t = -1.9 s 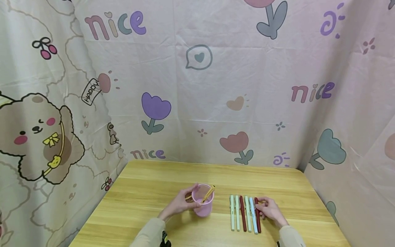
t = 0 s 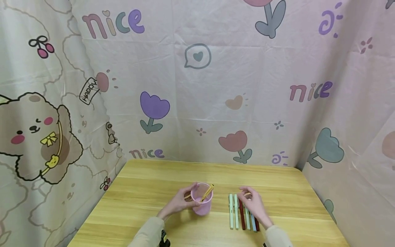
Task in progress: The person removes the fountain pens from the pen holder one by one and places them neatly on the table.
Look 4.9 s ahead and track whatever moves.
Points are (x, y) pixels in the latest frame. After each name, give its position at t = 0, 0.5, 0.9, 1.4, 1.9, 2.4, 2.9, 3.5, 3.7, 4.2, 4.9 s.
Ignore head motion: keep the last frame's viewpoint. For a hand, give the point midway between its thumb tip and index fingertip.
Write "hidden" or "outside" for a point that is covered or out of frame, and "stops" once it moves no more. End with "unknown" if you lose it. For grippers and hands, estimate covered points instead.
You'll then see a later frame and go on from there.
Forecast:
yellow fountain pen: (207, 193) (207, 193) (207, 193) (207, 193) (208, 193) (210, 193) (216, 189) (228, 185) (233, 184) (245, 187) (257, 195)
right hand: (235, 194) (214, 189) (206, 189) (205, 191) (206, 193) (210, 191) (219, 186) (235, 182) (238, 182) (247, 184) (256, 184)

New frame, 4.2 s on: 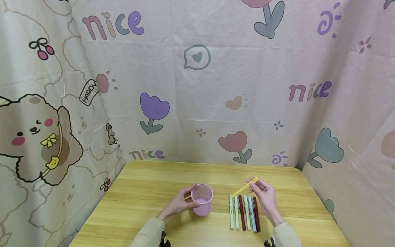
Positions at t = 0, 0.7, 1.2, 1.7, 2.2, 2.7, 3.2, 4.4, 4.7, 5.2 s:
yellow fountain pen: (245, 187) (257, 195) (263, 202) (264, 209) (265, 213) stops
right hand: (247, 184) (256, 184) (260, 192) (260, 201) (259, 209) stops

